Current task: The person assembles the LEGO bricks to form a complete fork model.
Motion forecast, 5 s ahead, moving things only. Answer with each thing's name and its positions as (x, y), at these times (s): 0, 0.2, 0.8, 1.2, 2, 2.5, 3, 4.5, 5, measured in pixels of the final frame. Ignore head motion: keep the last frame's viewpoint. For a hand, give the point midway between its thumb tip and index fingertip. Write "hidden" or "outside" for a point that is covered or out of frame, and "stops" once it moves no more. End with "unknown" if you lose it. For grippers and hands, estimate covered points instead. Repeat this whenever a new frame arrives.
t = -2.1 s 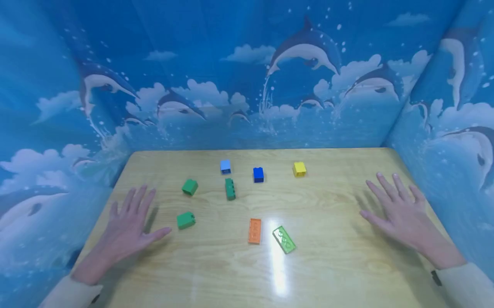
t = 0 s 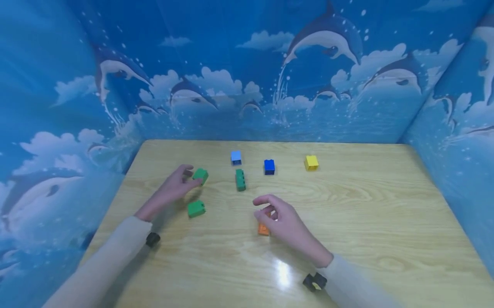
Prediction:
green square brick: (201, 176) (201, 175) (201, 179) (202, 182) (198, 186) (200, 189) stops
green square brick: (196, 209) (196, 209) (196, 209) (196, 209) (197, 208) (205, 202) (207, 189) (198, 183) (196, 183)
left hand: (196, 172) (199, 170) (203, 176) (202, 179) (197, 186) stops
right hand: (253, 209) (239, 214) (206, 212) (198, 208) (196, 210) (202, 202) (204, 189) (196, 180) (194, 182)

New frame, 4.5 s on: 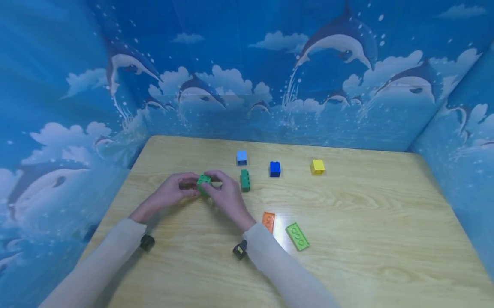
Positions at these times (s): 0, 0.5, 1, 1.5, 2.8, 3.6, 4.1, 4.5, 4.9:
lime green flat plate: (298, 237) (298, 237) (298, 237) (298, 237) (298, 237) (298, 237) (299, 235) (299, 236) (304, 229)
left hand: (201, 187) (201, 187) (202, 187) (199, 186) (227, 212) (263, 224) (270, 221) (265, 222) (261, 219)
right hand: (202, 179) (200, 180) (200, 180) (200, 179) (253, 194) (292, 221) (294, 234) (299, 237) (303, 232)

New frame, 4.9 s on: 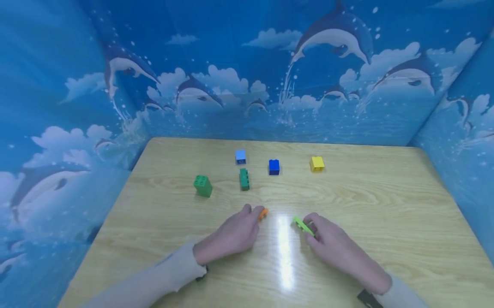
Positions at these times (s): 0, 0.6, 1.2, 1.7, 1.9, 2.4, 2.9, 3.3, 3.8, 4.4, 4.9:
lime green flat plate: (303, 227) (305, 224) (305, 219) (304, 221) (303, 220) (294, 216) (287, 215) stops
left hand: (260, 217) (258, 208) (254, 209) (254, 213) stops
right hand: (302, 229) (307, 217) (308, 217) (307, 221) (306, 221) (299, 217) (293, 216) (291, 216) (291, 216) (298, 202) (323, 160)

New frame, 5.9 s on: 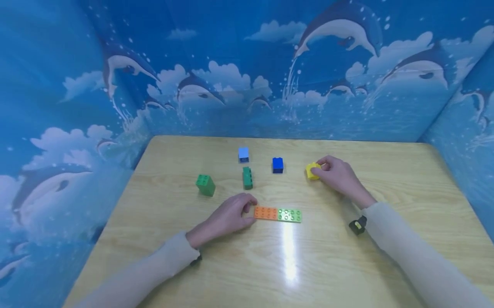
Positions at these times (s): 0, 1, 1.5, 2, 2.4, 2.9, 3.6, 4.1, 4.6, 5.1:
yellow square brick: (313, 171) (300, 201) (300, 211) (300, 212) (297, 212) stops
right hand: (314, 167) (301, 200) (300, 213) (299, 214) (299, 214) (299, 215) (297, 215) (295, 213) (293, 205) (298, 177)

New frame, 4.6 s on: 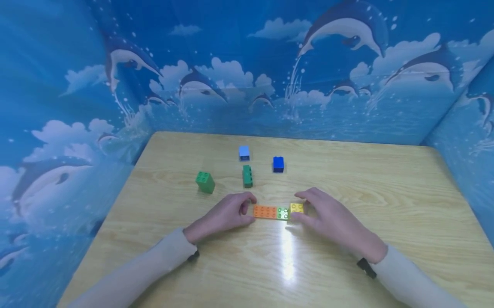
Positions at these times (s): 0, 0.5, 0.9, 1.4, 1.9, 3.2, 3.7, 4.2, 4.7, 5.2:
dark blue square brick: (279, 164) (279, 164) (279, 164) (279, 164) (278, 164) (279, 178) (277, 196) (278, 206) (279, 209) (277, 210)
right hand: (293, 205) (299, 177) (293, 166) (281, 158) (277, 161) (278, 177) (277, 194) (276, 208) (276, 210) (276, 212)

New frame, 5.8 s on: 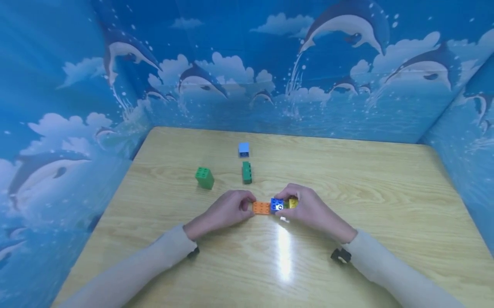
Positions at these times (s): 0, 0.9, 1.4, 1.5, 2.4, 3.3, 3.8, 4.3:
light blue square brick: (244, 150) (244, 150) (244, 150) (244, 150) (245, 149) (246, 147) (252, 150) (259, 173)
left hand: (254, 209) (248, 157) (242, 144) (242, 143) (243, 144) (242, 141) (252, 146) (259, 171)

